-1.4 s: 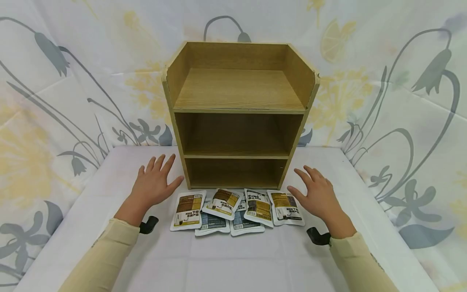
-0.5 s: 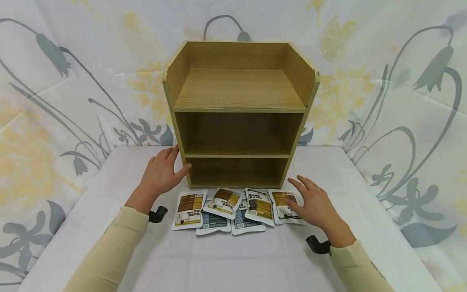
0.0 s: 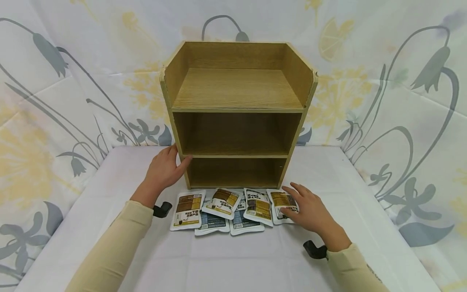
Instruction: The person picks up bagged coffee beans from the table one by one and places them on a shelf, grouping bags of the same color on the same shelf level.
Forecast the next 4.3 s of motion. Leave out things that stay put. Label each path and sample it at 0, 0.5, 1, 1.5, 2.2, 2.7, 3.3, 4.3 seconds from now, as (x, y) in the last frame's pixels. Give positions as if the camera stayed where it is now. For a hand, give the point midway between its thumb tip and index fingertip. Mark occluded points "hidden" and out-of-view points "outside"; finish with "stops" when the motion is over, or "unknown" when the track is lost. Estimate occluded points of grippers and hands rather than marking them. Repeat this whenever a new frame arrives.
yellow and white coffee bag: (284, 207) (284, 207) (283, 207) (283, 207) (283, 204) (281, 201) (280, 194) (278, 180)
left hand: (187, 150) (190, 145) (191, 140) stops
right hand: (283, 198) (280, 206) (278, 211) (278, 212) (282, 207) (282, 201) (286, 194) (286, 180)

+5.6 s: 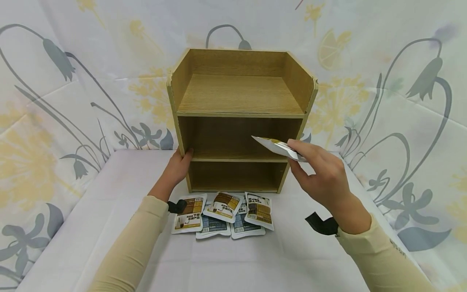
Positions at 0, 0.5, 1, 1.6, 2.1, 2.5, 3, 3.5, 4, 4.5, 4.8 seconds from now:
yellow and white coffee bag: (279, 148) (283, 127) (283, 114) (279, 109) (276, 110) (273, 106) (269, 102) (268, 99) stops
right hand: (292, 152) (298, 131) (294, 118) (286, 112) (283, 113) (276, 111) (270, 109) (266, 104) (266, 101) (269, 105) (272, 113)

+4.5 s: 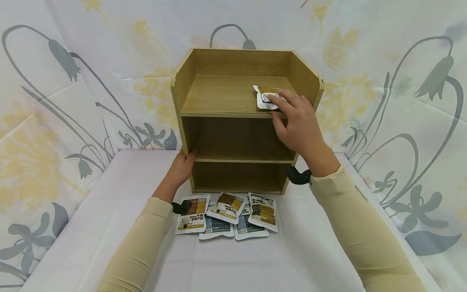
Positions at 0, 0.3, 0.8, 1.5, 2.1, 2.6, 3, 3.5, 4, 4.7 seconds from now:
right hand: (273, 105) (277, 114) (277, 131) (272, 153) (269, 168) (267, 179) (265, 189) (261, 199) (260, 206) (257, 214)

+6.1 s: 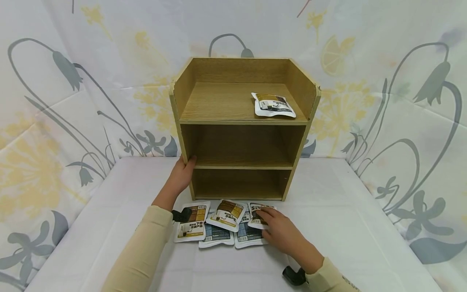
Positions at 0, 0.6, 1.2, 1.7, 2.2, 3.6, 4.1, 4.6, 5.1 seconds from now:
yellow and white coffee bag: (262, 216) (261, 213) (263, 209) (263, 207) (260, 207) (245, 195) (245, 189) (243, 177) (242, 165)
right hand: (262, 219) (263, 215) (266, 210) (267, 207) (265, 207) (258, 196) (258, 190) (257, 180) (257, 168)

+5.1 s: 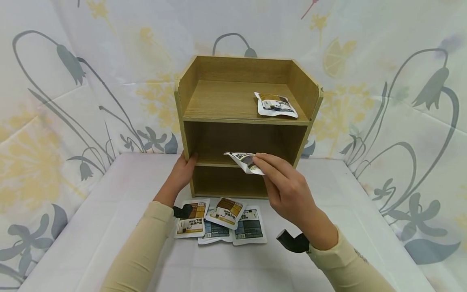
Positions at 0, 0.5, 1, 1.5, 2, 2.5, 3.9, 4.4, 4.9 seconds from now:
yellow and white coffee bag: (246, 162) (245, 152) (243, 139) (243, 125) (236, 118) (231, 117) (226, 102) stops
right hand: (260, 166) (259, 155) (257, 142) (255, 129) (246, 123) (236, 121) (225, 106) stops

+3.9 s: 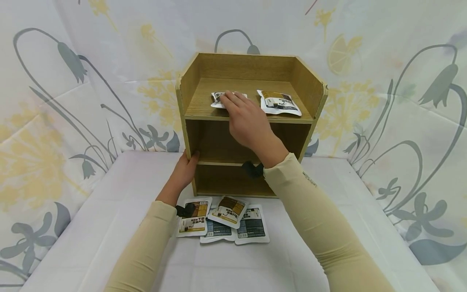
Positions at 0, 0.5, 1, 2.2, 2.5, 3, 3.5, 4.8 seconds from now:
right hand: (227, 104) (225, 101) (227, 103) (237, 135) (237, 146) (234, 160) (232, 170) (223, 194)

